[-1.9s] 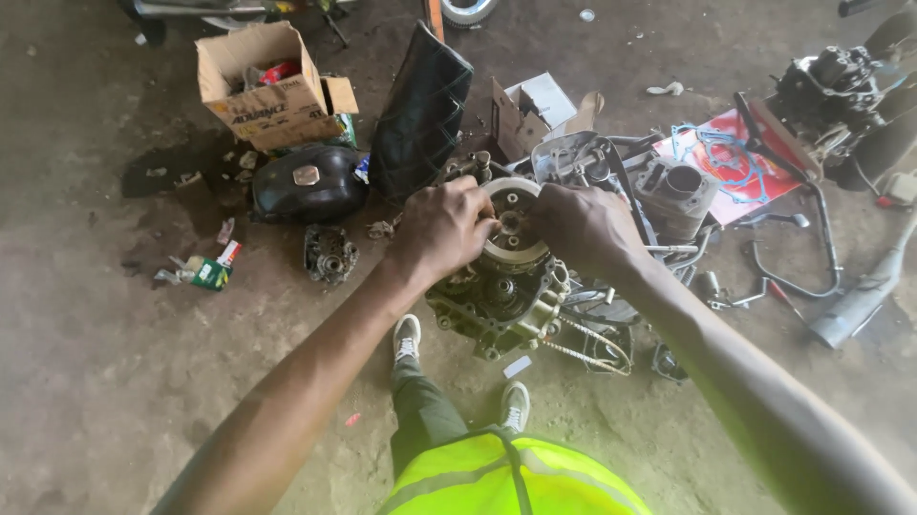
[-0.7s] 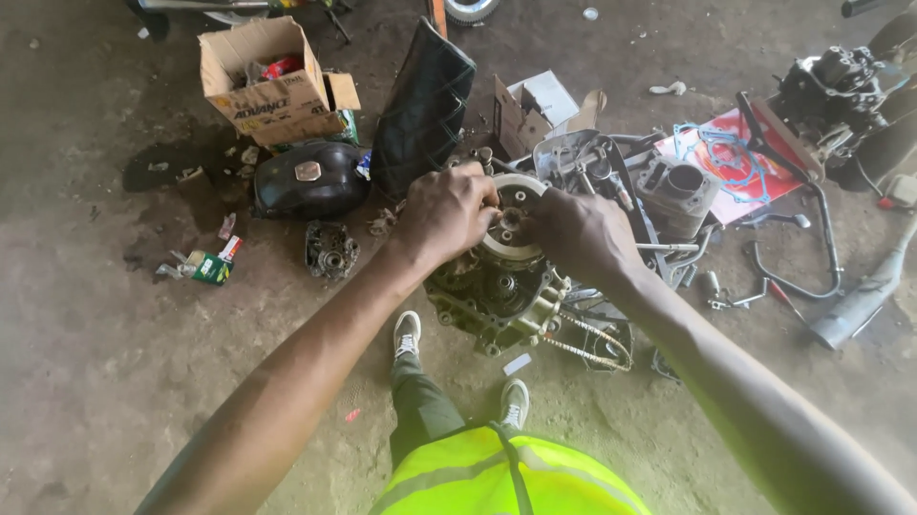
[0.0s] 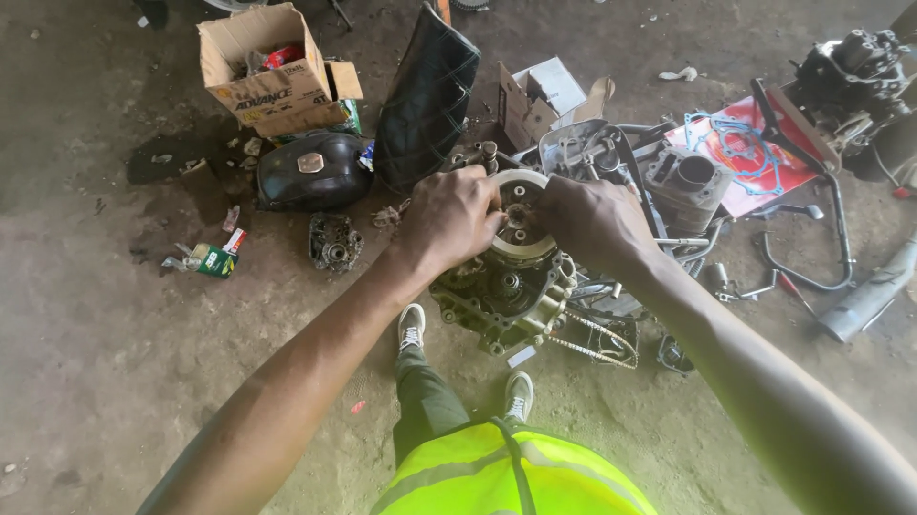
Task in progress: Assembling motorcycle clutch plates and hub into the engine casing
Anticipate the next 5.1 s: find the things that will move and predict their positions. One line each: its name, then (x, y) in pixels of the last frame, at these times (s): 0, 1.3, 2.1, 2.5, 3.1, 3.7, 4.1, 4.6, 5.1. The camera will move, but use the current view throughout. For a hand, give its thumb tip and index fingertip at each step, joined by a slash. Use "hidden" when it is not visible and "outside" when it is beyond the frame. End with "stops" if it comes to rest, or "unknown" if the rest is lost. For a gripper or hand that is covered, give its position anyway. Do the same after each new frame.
right hand: (534, 215)/(536, 207) (533, 213)/(541, 205) (528, 223)/(539, 218) (543, 200)/(528, 190) (537, 210)/(532, 197) (522, 233)/(533, 234) (527, 227)/(537, 224) (531, 219)/(539, 214) (524, 231)/(535, 225)

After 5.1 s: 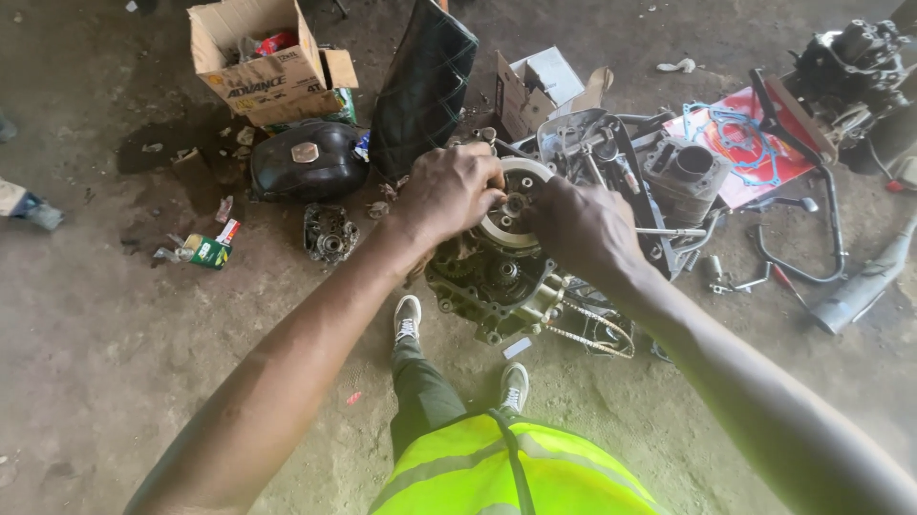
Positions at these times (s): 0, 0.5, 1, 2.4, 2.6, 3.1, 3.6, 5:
right hand: (522, 219)/(533, 213) (515, 219)/(528, 220) (533, 215)/(537, 209) (536, 262)/(527, 241) (539, 269)/(535, 249) (523, 282)/(515, 265) (538, 269)/(533, 254) (525, 226)/(539, 215)

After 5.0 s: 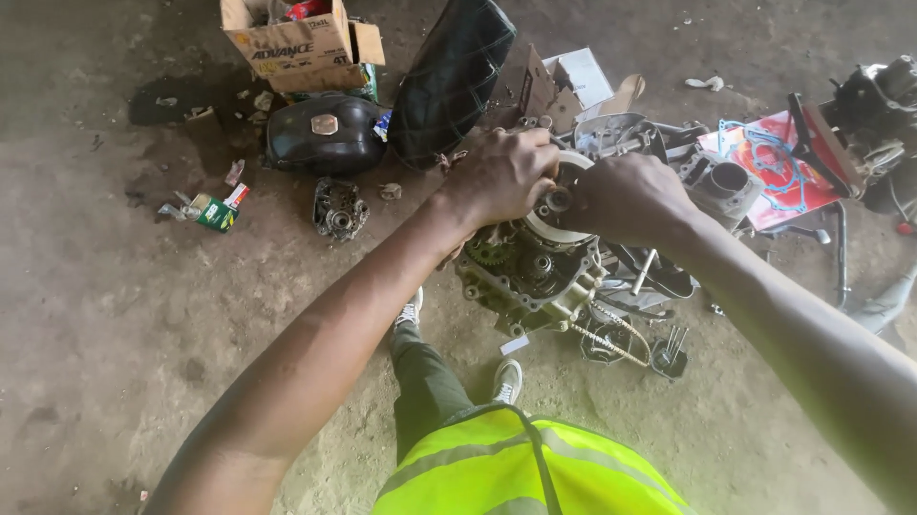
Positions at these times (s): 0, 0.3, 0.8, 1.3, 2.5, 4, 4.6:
left hand: (551, 189)/(543, 181) (546, 187)/(541, 178) (552, 184)/(546, 178) (550, 184)/(542, 179) (539, 247)/(536, 241) (545, 247)/(537, 243) (552, 248)/(547, 248)

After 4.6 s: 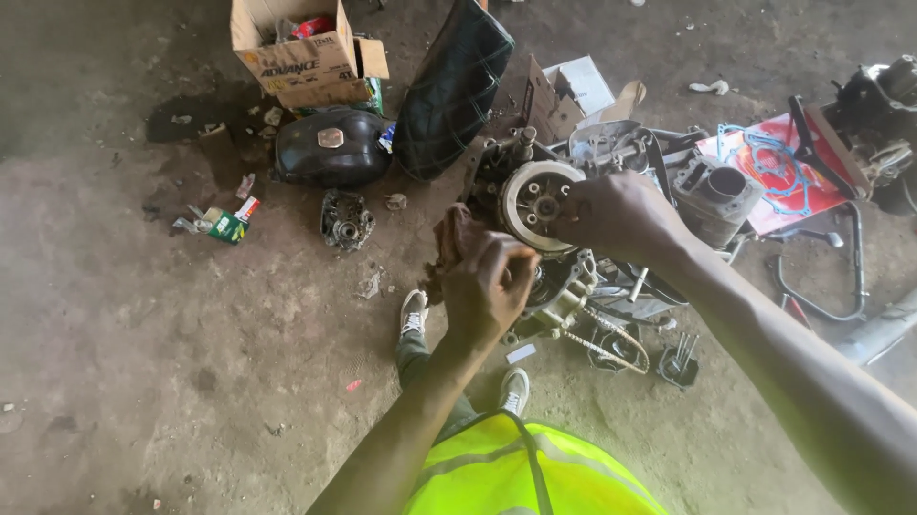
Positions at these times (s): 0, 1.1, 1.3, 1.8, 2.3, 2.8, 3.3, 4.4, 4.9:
dirty brown rag: (451, 239) (451, 236) (450, 235) (453, 319) (450, 293) (474, 270) (473, 272) (470, 281) (519, 363)
left hand: (534, 252)/(528, 252) (522, 248)/(518, 219) (516, 254)/(519, 225) (551, 248)/(540, 211) (516, 212)/(506, 203) (536, 219)/(527, 218) (541, 220)/(527, 216) (593, 318)/(598, 288) (555, 294)/(554, 288)
right hand: (552, 230)/(565, 219) (550, 224)/(560, 216) (549, 226)/(560, 216) (544, 224)/(552, 213) (544, 221)/(552, 215) (545, 222)/(556, 216) (550, 224)/(558, 218) (664, 281)/(600, 237) (577, 297)/(565, 271)

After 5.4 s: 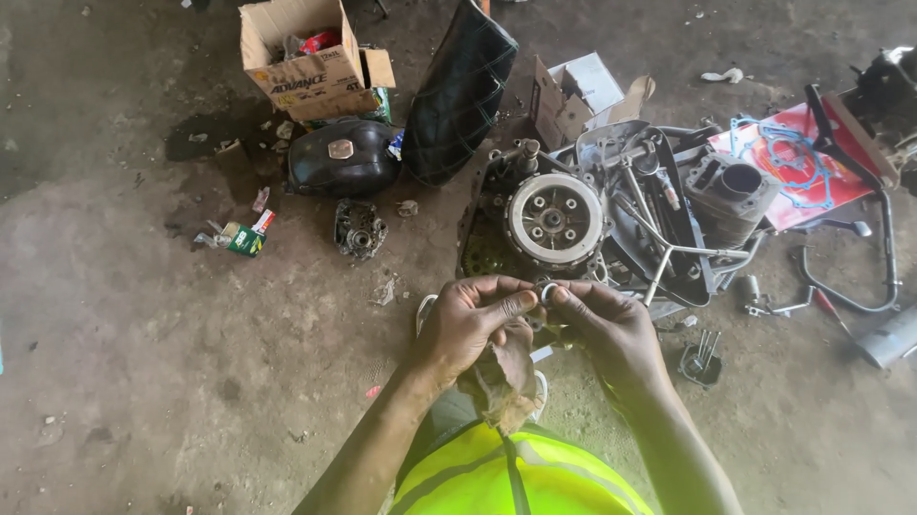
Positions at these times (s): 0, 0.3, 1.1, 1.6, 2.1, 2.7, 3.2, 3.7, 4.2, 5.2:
dirty brown rag: (510, 375) (497, 354) (489, 315) (497, 297) (506, 298) (511, 299) (510, 299) (503, 312) (496, 323) (496, 342)
thin silver washer: (550, 295) (539, 279) (536, 252) (542, 228) (549, 204) (559, 212) hidden hidden hidden (600, 289)
small dark ring nut: (534, 296) (513, 278) (509, 237) (512, 213) (516, 234) (521, 240) (521, 240) (557, 211) hidden hidden
left hand: (536, 299)/(537, 293) (513, 278)/(520, 279) (500, 232)/(507, 242) (510, 212)/(509, 226) (520, 248)/(513, 235) (525, 254)/(516, 224) (528, 252)/(519, 228) (554, 227)/(562, 205) (558, 230)/(555, 205) (584, 301)/(586, 267)
right hand: (554, 296)/(549, 289) (543, 279)/(540, 280) (543, 262)/(538, 261) (566, 245)/(563, 249) (551, 222)/(552, 211) (549, 225)/(558, 200) (563, 228)/(563, 198) (613, 250)/(622, 230) (614, 264)/(622, 245) (616, 304)/(594, 267)

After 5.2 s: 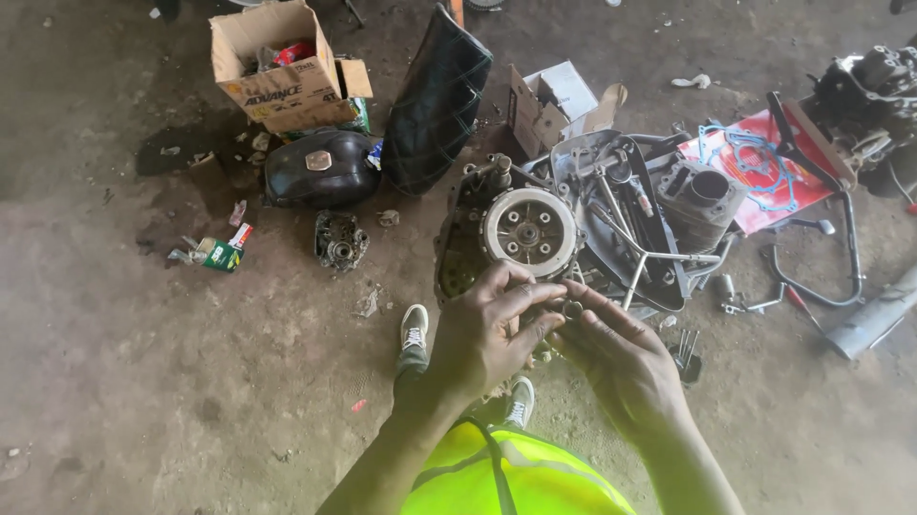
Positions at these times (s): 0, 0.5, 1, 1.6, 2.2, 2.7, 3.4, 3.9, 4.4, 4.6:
dirty brown rag: (471, 364) (470, 376) (480, 329) (480, 328) stops
thin silver washer: (572, 309) (525, 245) (529, 230) (528, 230) (528, 230) (528, 230) hidden hidden hidden hidden
small dark ring nut: hidden hidden hidden (506, 247) (507, 244) (508, 241) (528, 227) hidden hidden hidden
left hand: (556, 322)/(557, 288) (532, 257)/(521, 236) (525, 238)/(521, 218) (523, 248)/(510, 236) (508, 252)/(515, 226) (508, 252)/(511, 232) (522, 243)/(529, 219) (535, 237)/(525, 221) (533, 242)/(531, 220) (527, 240)/(524, 225)
right hand: (588, 323)/(567, 286) (570, 301)/(565, 266) (592, 326)/(585, 297) (577, 293)/(576, 265) (560, 282)/(562, 257) (560, 285)/(561, 260) (550, 276)/(563, 241) (531, 273)/(565, 207) stops

